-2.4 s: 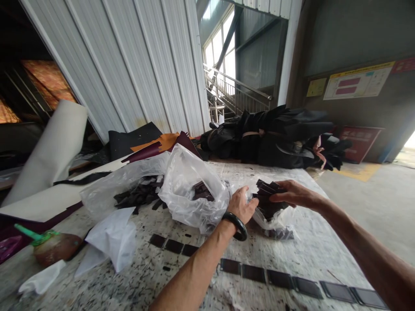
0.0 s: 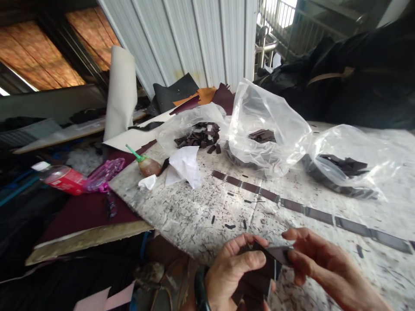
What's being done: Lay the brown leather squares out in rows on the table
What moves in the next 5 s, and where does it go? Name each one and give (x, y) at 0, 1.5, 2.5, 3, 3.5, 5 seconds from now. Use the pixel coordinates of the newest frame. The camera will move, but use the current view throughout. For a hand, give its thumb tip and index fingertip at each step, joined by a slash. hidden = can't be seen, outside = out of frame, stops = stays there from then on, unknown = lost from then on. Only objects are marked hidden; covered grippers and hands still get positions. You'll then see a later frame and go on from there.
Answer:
handful of brown leather squares: (256, 278) (189, 203) (192, 207) (190, 209) (190, 210) (202, 205)
brown leather square: (279, 255) (216, 182) (216, 184) (211, 175) (210, 181) (212, 181)
left hand: (263, 253)/(263, 243) (197, 194)/(212, 180) (203, 195)/(202, 199) (201, 198)/(201, 201) (200, 198)/(202, 201) (208, 198)/(216, 200)
right hand: (291, 250)/(285, 247) (216, 183)/(216, 185) (223, 188)/(221, 186) (215, 175)/(213, 177) (216, 186)/(217, 192) (234, 186)/(233, 190)

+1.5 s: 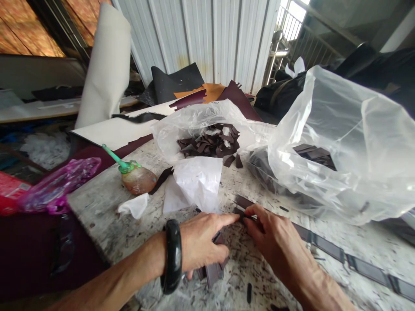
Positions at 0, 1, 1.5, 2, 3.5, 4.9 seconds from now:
handful of brown leather squares: (212, 263) (224, 279) (217, 281) (216, 281) (237, 269) hidden
brown leather square: (246, 217) (244, 218) (245, 208) (237, 214) stops
left hand: (228, 247)/(244, 214) (246, 258)/(236, 256) (239, 261)/(231, 258) (238, 260)/(232, 257) (250, 257)/(257, 257) (242, 253)/(259, 229)
right hand: (248, 218)/(244, 219) (261, 231)/(254, 223) (260, 215)/(253, 215) (253, 227)/(253, 237) (290, 237)/(285, 240) (299, 252)/(281, 243)

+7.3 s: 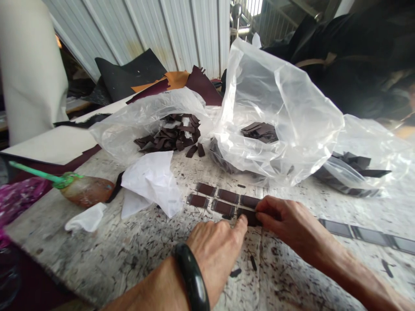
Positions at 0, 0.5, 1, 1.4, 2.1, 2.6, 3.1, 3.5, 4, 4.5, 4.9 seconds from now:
handful of brown leather squares: (210, 259) (228, 252) (254, 284) (244, 267) hidden hidden (222, 278) (217, 296) (266, 294) (259, 292) (253, 290)
brown leather square: hidden hidden hidden (288, 235) (275, 222) stops
brown leather square: hidden hidden (258, 310) (275, 306) (275, 306) (275, 306) (275, 306) (266, 290) (338, 258) (313, 232) (311, 232)
left hand: (219, 242)/(243, 216) (236, 231)/(247, 218) (289, 263)/(272, 256) (272, 242)/(261, 238) (260, 249)/(274, 227) (259, 247)/(273, 227) (257, 241)/(248, 228) (250, 259)/(238, 247) (293, 272)/(293, 261) (293, 259)/(306, 244) (296, 260)/(305, 238)
right hand: (262, 214)/(260, 219) (276, 234)/(261, 230) (277, 267)/(287, 278) (309, 242)/(310, 249) (309, 246)/(294, 245) (308, 242)/(284, 235) (291, 289)/(286, 289) (262, 297)/(269, 292) (336, 247)/(327, 256) (313, 226)/(314, 238) (324, 232)/(331, 240)

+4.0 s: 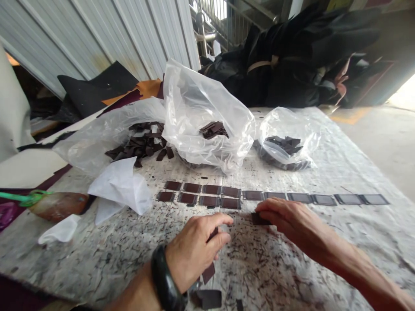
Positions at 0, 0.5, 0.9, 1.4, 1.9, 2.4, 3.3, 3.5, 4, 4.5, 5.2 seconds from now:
handful of brown leather squares: (209, 255) (203, 255) (199, 255) (194, 255) (172, 276) (191, 290) hidden hidden hidden hidden hidden
brown leather square: (262, 219) (254, 205) stops
brown leather square: (208, 299) (208, 299) (208, 299) (208, 299) (210, 298) (208, 301) (287, 207) (283, 205) (282, 206) stops
left hand: (229, 235)/(235, 228) (237, 227)/(250, 215) (239, 228)/(251, 211) (221, 228)/(220, 217) (202, 242)/(203, 232) (211, 241)/(210, 234) (267, 222)/(270, 211) (264, 228)/(277, 208) (263, 228)/(278, 209) (263, 228)/(275, 208) (268, 225)/(278, 212)
right hand: (264, 212)/(259, 220) (255, 201)/(255, 209) (264, 204)/(268, 208) (232, 290)/(236, 296) (225, 297)/(218, 298) (212, 294)/(221, 303) (314, 217)/(304, 219) (315, 214)/(300, 215) (315, 214)/(299, 215) (310, 213)/(296, 214) (308, 223)/(286, 216)

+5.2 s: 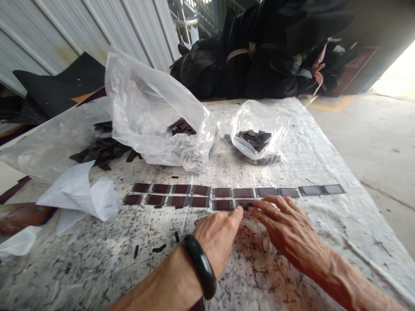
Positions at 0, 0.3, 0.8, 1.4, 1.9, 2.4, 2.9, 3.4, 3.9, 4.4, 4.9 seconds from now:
handful of brown leather squares: hidden (221, 231) (239, 241) (262, 259) (258, 247) (255, 235) (252, 226) (255, 241) hidden hidden hidden
brown leather square: hidden hidden hidden (268, 240) (274, 204) (269, 203) stops
brown leather square: hidden hidden hidden hidden hidden hidden (261, 248) (287, 236) (291, 236) (295, 201) (296, 202)
left hand: (229, 224)/(243, 209) (239, 208)/(239, 198) (250, 193)/(257, 203) (283, 228)/(278, 225) (265, 230)/(271, 217) (259, 227)/(266, 206) (267, 222)/(267, 216) (281, 231)/(272, 228) (281, 239)/(283, 246) (275, 223)/(288, 210) (279, 217)/(289, 208)
right hand: (268, 219)/(249, 213) (266, 219)/(252, 212) (253, 240)/(250, 226) (276, 243)/(280, 253) (280, 198)/(284, 207) (276, 200)/(278, 201) (265, 257)/(268, 255) (286, 236)/(296, 255) (306, 229)/(301, 242) (305, 201)/(297, 201) (299, 199)/(301, 202)

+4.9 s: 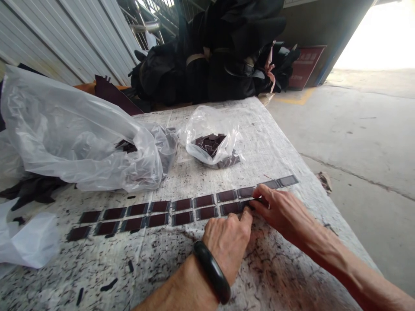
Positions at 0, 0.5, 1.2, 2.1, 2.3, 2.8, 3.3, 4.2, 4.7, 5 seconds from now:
handful of brown leather squares: hidden (231, 240) (244, 255) hidden hidden hidden hidden hidden (194, 266) outside
brown leather square: hidden hidden (252, 232) (274, 195) (273, 196) (270, 197) (279, 196) (277, 201) stops
brown leather square: hidden hidden hidden hidden hidden hidden (290, 219) (298, 187) (289, 219) hidden
left hand: (235, 224)/(248, 211) (250, 213)/(244, 199) (264, 246)/(261, 222) (258, 223)/(272, 203) (261, 223)/(271, 200) (260, 219)/(269, 199) (283, 226)/(280, 192) (279, 202)/(287, 193) (206, 231)/(217, 208) (52, 302)/(98, 267)
right hand: (255, 201)/(257, 204) (255, 222)/(259, 230) (257, 232)/(254, 226) (282, 191)/(282, 189) (280, 191)/(279, 189) (280, 193)/(279, 192) (289, 211)/(289, 217) (302, 185)/(301, 182) (234, 260)/(236, 250) outside

